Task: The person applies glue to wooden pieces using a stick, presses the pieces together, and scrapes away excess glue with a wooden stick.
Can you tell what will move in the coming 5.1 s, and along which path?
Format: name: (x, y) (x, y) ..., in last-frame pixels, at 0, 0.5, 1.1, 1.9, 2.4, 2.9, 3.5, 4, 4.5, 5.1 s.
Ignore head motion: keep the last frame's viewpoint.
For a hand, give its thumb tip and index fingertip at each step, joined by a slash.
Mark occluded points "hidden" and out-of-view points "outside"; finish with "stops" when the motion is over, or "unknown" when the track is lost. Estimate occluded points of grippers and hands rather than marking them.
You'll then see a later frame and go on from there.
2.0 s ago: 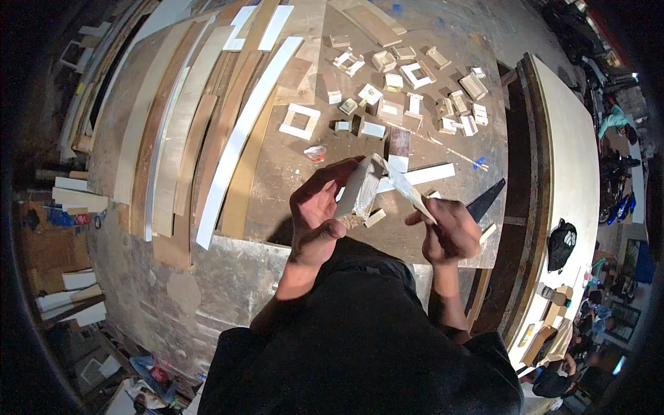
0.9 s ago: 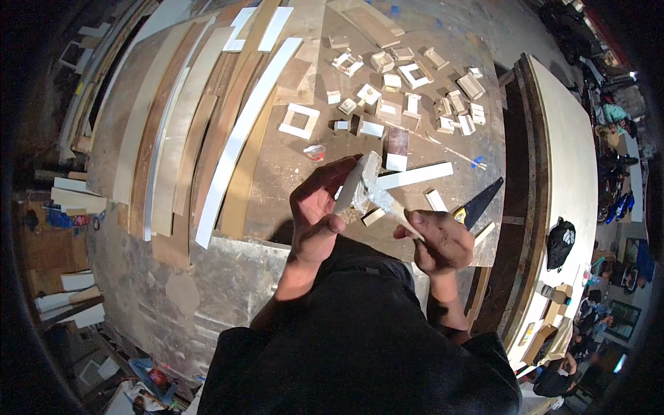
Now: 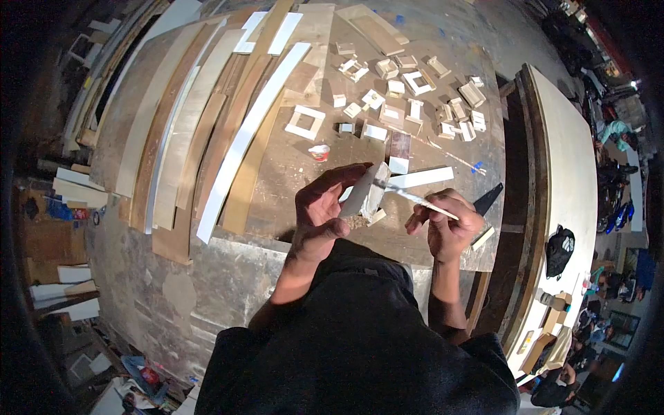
white-faced wooden block: (364, 193) (368, 192) (372, 190) (330, 189) (248, 209) (236, 249) (241, 236) (256, 233) (289, 259) (343, 278)
brown wooden piece: (377, 217) (377, 217) (377, 217) (377, 217) (377, 217) (377, 217) (377, 217) (359, 220) (356, 227) (368, 242)
flat wooden glue stick: (417, 200) (428, 208) (412, 203) (378, 224) (360, 165) (324, 145) (318, 149) stops
right hand: (432, 209)/(429, 199) (440, 225)/(428, 211) (434, 221)/(433, 206) (397, 237)/(393, 225) (358, 167)/(355, 161) (330, 147)/(330, 145) (369, 226)/(360, 209) (346, 229)/(344, 215) (360, 260)/(332, 211) (389, 284)/(353, 229)

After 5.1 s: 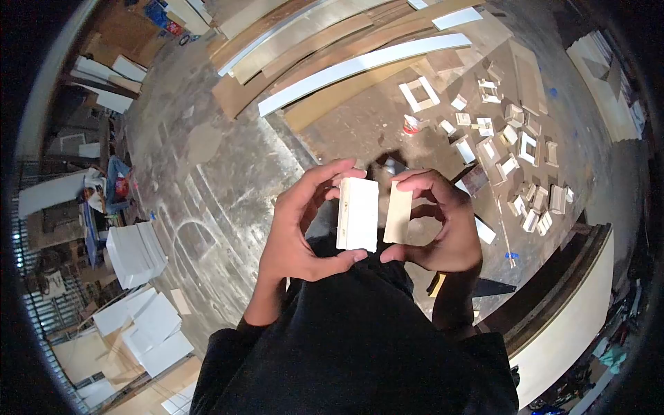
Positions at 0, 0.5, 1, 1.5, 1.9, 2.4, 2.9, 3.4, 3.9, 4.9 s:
white-faced wooden block: (358, 214) (344, 198) (315, 207) (290, 223) (295, 218) (319, 236) (331, 240) (327, 195) (328, 188) (338, 223)
brown wooden piece: (398, 213) (395, 196) (393, 198) (370, 238) (363, 239) (361, 237) (368, 244) (402, 220) (406, 217) (397, 236)
left hand: (362, 252)/(351, 162) (353, 236)/(331, 140) (323, 250)/(304, 177) (292, 259)/(280, 198) (289, 235)/(291, 193) (320, 269)/(310, 214) (329, 277)/(322, 216) (290, 183)/(333, 178) (294, 174)/(337, 176) (328, 264)/(329, 184)
right hand: (386, 260)/(402, 183) (379, 237)/(390, 168) (359, 251)/(390, 165) (347, 291)/(366, 217) (343, 278)/(347, 227) (330, 286)/(366, 207) (341, 294)/(380, 210) (362, 272)/(415, 193) (379, 252)/(421, 197) (359, 288)/(415, 210)

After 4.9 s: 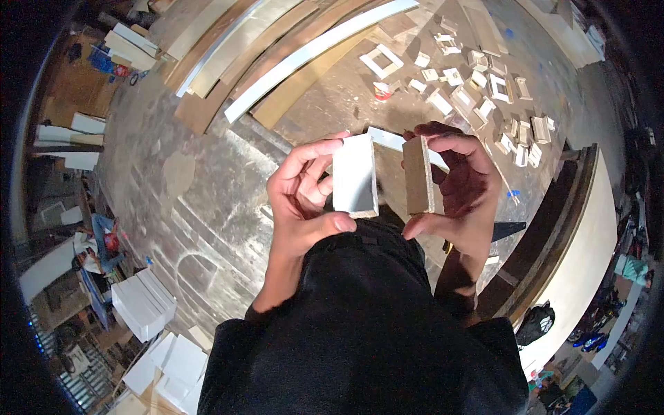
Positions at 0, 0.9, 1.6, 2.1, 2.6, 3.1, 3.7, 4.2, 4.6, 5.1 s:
white-faced wooden block: (355, 175) (375, 200) (383, 194) (381, 190) (376, 187) (376, 188) (376, 195) (380, 193) (380, 188) (378, 187)
brown wooden piece: (418, 175) (405, 192) (412, 188) (413, 180) (410, 177) (408, 178) (415, 182) (417, 178) stops
left hand: (358, 223)/(333, 139) (383, 250)/(365, 163) (390, 241)/(374, 156) (394, 237)/(371, 150) (395, 235)/(365, 147) (392, 233)/(364, 151) (395, 240)/(365, 156) (391, 237)/(368, 155) (392, 233)/(368, 153) (390, 230)/(367, 150)
right hand: (402, 237)/(433, 137) (394, 262)/(421, 142) (402, 256)/(427, 144) (405, 254)/(419, 151) (415, 244)/(411, 151) (418, 248)/(408, 154) (420, 247)/(413, 158) (420, 230)/(414, 147) (420, 223)/(421, 150) (421, 226)/(421, 156)

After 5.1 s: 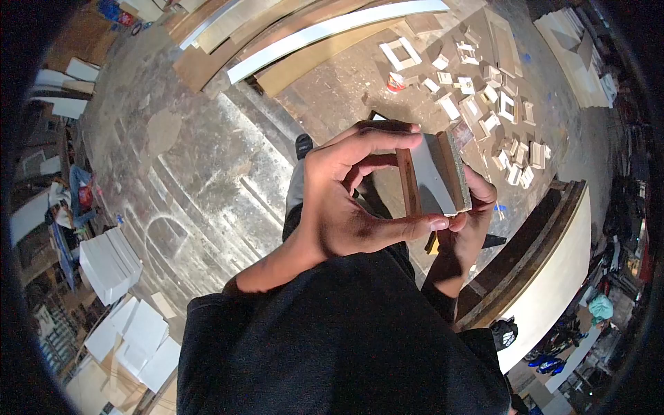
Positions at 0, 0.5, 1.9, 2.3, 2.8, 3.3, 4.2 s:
white-faced wooden block: (425, 178) (421, 186) (428, 180) (410, 144) (424, 158) (426, 165) (425, 190)
brown wooden piece: (452, 173) (452, 176) (457, 169) (428, 127) (434, 137) (420, 138) (407, 176)
left hand: (426, 225)/(423, 137) (422, 232)/(419, 143) (430, 225)/(424, 138) (426, 181)/(396, 105) (440, 223)/(402, 121) (420, 207)/(402, 136) (391, 210)/(416, 134)
right hand: (458, 226)/(457, 156) (456, 231)/(450, 160) (460, 219)/(453, 158) (456, 203)/(426, 137) (425, 193)/(429, 141) (448, 173)/(433, 131) (452, 184)/(434, 141)

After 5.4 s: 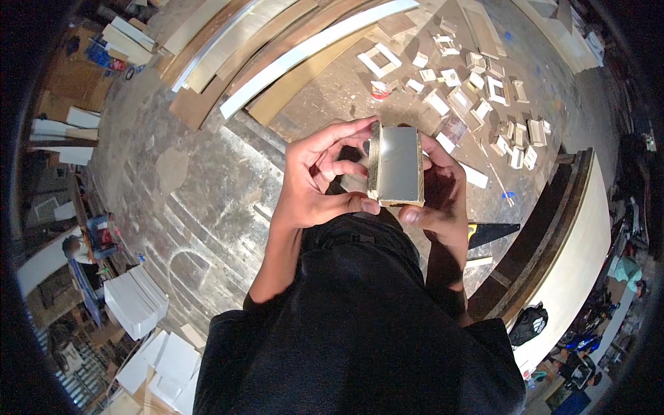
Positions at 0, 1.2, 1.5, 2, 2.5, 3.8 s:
white-faced wooden block: (399, 166) (396, 170) (395, 170) (395, 169) (398, 170) (389, 145)
brown wooden piece: (375, 162) (371, 166) (369, 166) (371, 166) (374, 166) (369, 134)
left hand: (377, 208)/(371, 120) (371, 209)/(366, 125) (372, 212)/(366, 124) (373, 210)/(365, 123) (375, 219)/(368, 125) (389, 180)/(361, 104)
right hand: (396, 216)/(405, 128) (392, 223)/(402, 131) (390, 222)/(398, 132) (392, 221)/(401, 132) (396, 223)/(400, 134) (385, 183)/(392, 126)

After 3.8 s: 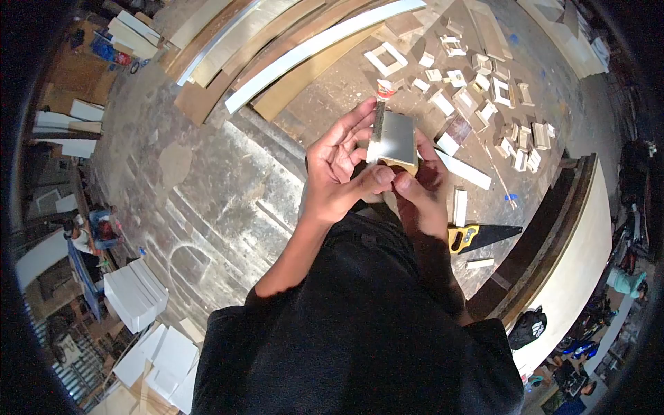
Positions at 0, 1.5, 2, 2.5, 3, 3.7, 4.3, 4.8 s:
white-faced wooden block: (396, 141) (330, 153) (349, 147) (345, 144) (325, 146) (355, 132) (352, 144) (350, 152)
brown wooden piece: (377, 130) (320, 139) (338, 130) (335, 126) (315, 129) (347, 113) (343, 124) (341, 131)
thin wooden sliver: hidden hidden hidden hidden hidden (385, 121) (382, 130) (386, 136)
left hand: (396, 177)/(369, 100) (289, 150)/(324, 132) (299, 145)/(340, 124) (293, 140)/(341, 120) (269, 146)/(323, 122) (316, 127)/(356, 110) (316, 147)/(354, 117) (304, 153)/(353, 123)
right hand: (392, 179)/(399, 123) (436, 142)/(439, 140) (416, 131)/(417, 128) (421, 121)/(425, 119) (405, 116)/(412, 115) (397, 122)/(396, 109) (395, 132)/(396, 120) (402, 138)/(403, 126)

